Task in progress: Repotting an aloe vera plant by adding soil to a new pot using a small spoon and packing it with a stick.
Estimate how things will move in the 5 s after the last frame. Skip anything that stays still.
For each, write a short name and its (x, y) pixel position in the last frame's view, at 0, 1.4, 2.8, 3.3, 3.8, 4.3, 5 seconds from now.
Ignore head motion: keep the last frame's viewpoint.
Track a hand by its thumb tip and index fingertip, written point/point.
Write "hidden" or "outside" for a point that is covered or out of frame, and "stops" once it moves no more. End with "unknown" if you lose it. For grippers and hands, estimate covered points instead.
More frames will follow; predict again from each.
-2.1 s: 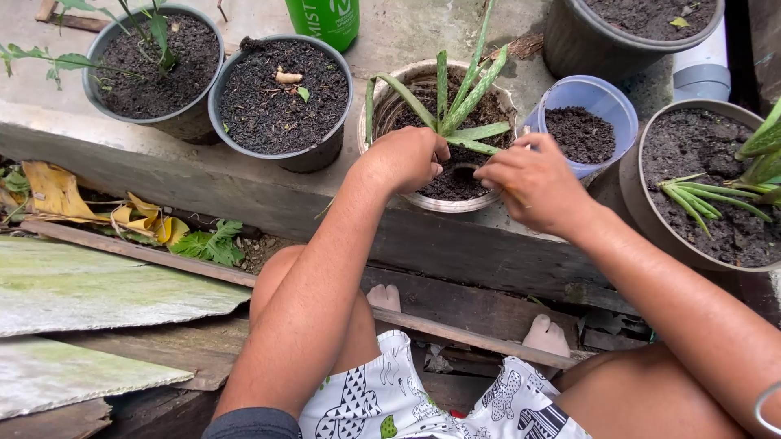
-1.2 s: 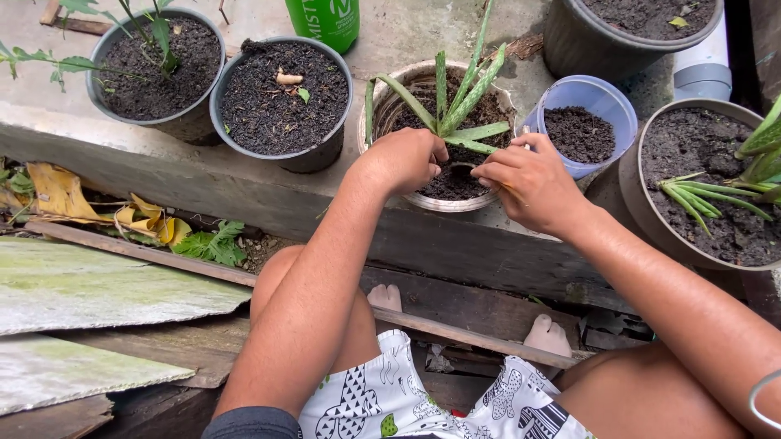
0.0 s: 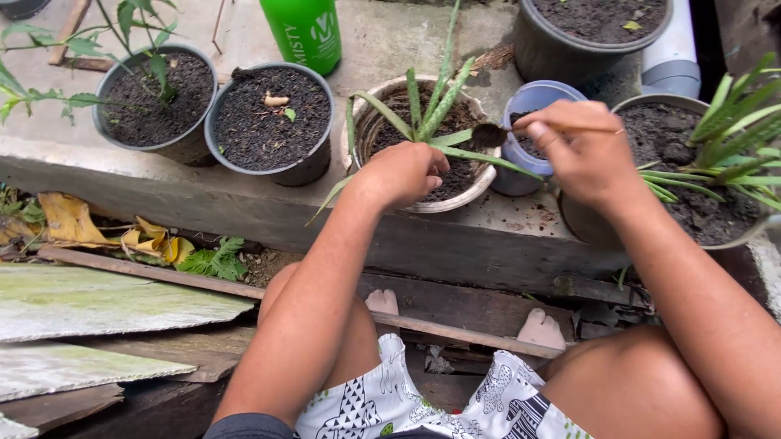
small long-handled gold spoon: (537, 130) (572, 141) (564, 153) (568, 146) (578, 119) (574, 132) (559, 120)
left hand: (437, 181)/(443, 172) (495, 162)/(505, 160) (495, 160)/(509, 155) (495, 161)/(508, 154) (501, 165)/(512, 160) (493, 163)/(504, 157) (493, 164)/(502, 159)
right hand: (528, 125)/(518, 128) (567, 136)/(568, 137) (556, 154)/(561, 155) (562, 145)/(569, 146) (578, 123)/(581, 122) (566, 129)/(567, 128) (551, 120)/(550, 121)

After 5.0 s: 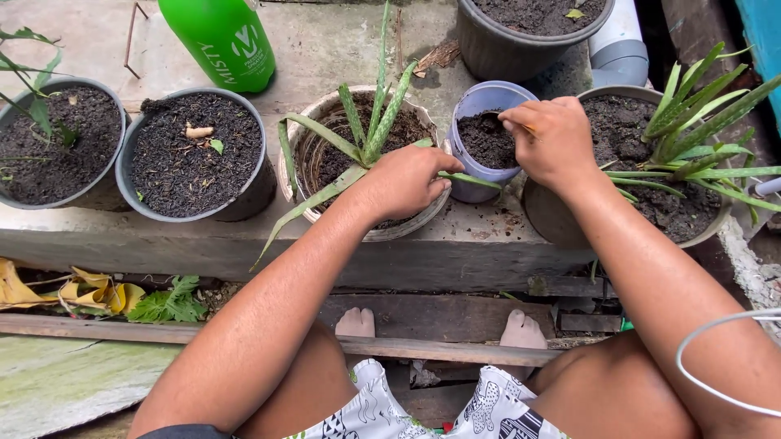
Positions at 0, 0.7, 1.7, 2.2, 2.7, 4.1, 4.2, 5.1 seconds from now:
small long-handled gold spoon: (512, 122) (522, 154) (552, 149) (526, 154) (528, 152) (506, 122) (493, 127) (520, 156)
left hand: (447, 180)/(457, 172) (447, 179)/(458, 171) (449, 185)/(459, 177) (449, 186)/(459, 178) (448, 187)/(458, 179) (438, 187)/(452, 173) (439, 182)/(451, 174) (431, 181)/(441, 174)
right hand: (504, 123)/(504, 124) (512, 153)/(510, 155) (539, 147)/(536, 149) (518, 153)/(519, 157) (513, 151)/(509, 154) (505, 115)/(496, 113) (487, 127)/(486, 130) (502, 160)/(511, 167)

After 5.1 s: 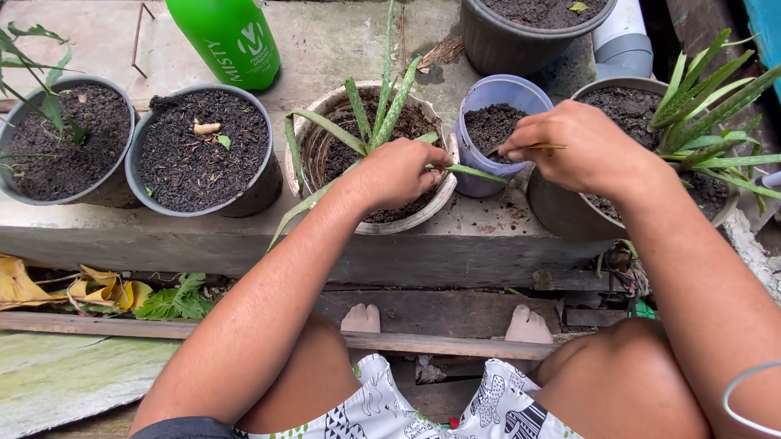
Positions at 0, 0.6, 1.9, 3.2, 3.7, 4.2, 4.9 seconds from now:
small long-handled gold spoon: (525, 148) (549, 116) (545, 132) (564, 118) (582, 105) (558, 112) (390, 205)
left hand: (436, 174)/(446, 167) (443, 176)/(451, 168) (442, 180)/(455, 169) (446, 174)/(455, 169) (425, 167)/(439, 150) (391, 176)/(402, 155) (336, 180)/(341, 169)
right hand: (507, 152)/(515, 159) (530, 118)/(527, 134) (535, 130)/(529, 131) (545, 120)/(531, 120) (573, 100)/(562, 109) (548, 100)/(536, 109) (384, 207)/(375, 207)

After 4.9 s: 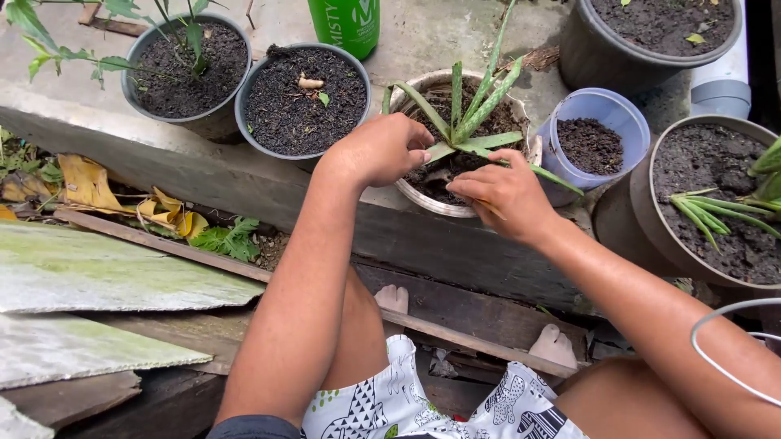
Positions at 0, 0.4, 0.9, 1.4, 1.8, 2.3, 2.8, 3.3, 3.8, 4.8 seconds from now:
small long-handled gold spoon: (466, 191) (501, 176) (483, 188) (477, 188) (474, 200) (478, 192) (481, 186) (471, 194) (483, 193) (508, 186)
left hand: (424, 156)/(428, 147) (432, 154)/(438, 144) (435, 155)/(441, 147) (428, 151)/(433, 145) (429, 152)/(435, 143) (431, 148)/(437, 141) (422, 143)/(430, 135) (420, 149)/(428, 141) (424, 149)/(432, 141) (456, 158)/(463, 149)
right hand: (460, 192)/(452, 190) (491, 177)/(486, 176) (480, 192)/(474, 188) (470, 191)/(467, 188) (469, 198)/(465, 197) (475, 194)/(469, 191) (478, 190)/(469, 185) (468, 199)/(462, 194) (479, 195)/(475, 192) (507, 189)/(499, 182)

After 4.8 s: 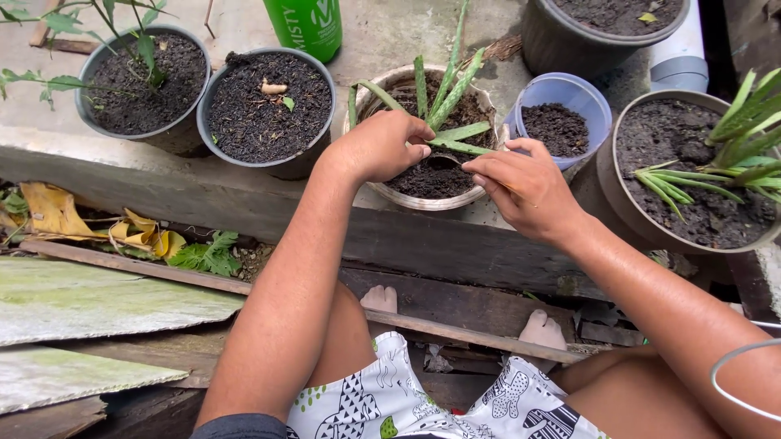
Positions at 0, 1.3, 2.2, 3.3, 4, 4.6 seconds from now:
small long-handled gold spoon: (476, 173) (589, 128) (590, 142) (594, 147) stops
left hand: (424, 151)/(430, 141) (443, 147)/(445, 137) (458, 141)/(465, 131) (447, 147)/(459, 139) (453, 159)/(462, 151) (450, 156)/(458, 150)
right hand: (474, 176)/(467, 170) (583, 124)/(568, 123) (578, 143)/(562, 138) (584, 143)/(565, 135) (589, 142)/(572, 137) (596, 137)/(584, 131)

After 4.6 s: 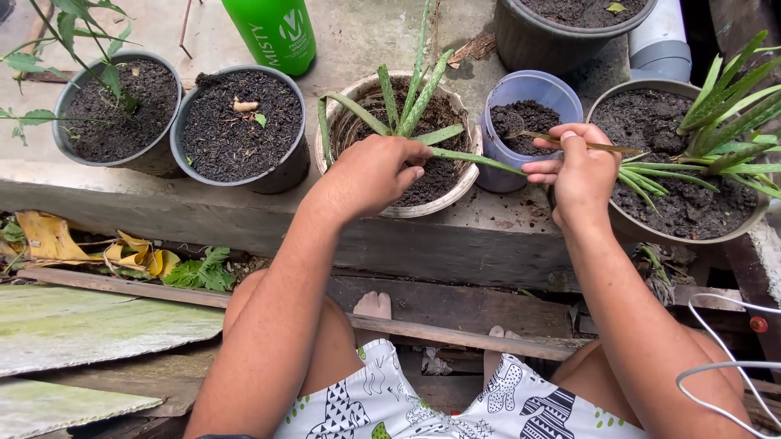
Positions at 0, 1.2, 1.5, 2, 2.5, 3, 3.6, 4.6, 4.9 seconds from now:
small long-handled gold spoon: (571, 144) (440, 170) (425, 195) (437, 196) (437, 193) (429, 183) stops
left hand: (417, 167)/(427, 160) (371, 178)/(377, 164) (375, 171)/(380, 158) (369, 164)/(376, 156) (360, 155)/(369, 149) (358, 150)/(368, 145) (360, 156)/(370, 151) (367, 159)/(375, 152) (369, 161)/(376, 155)
right hand: (568, 137)/(556, 131) (451, 172)/(437, 168) (428, 196)/(420, 197) (438, 199)/(428, 199) (439, 198)/(429, 195) (433, 187)/(421, 185) (430, 189)/(417, 188) (435, 177)/(426, 178) (432, 184)/(427, 185)

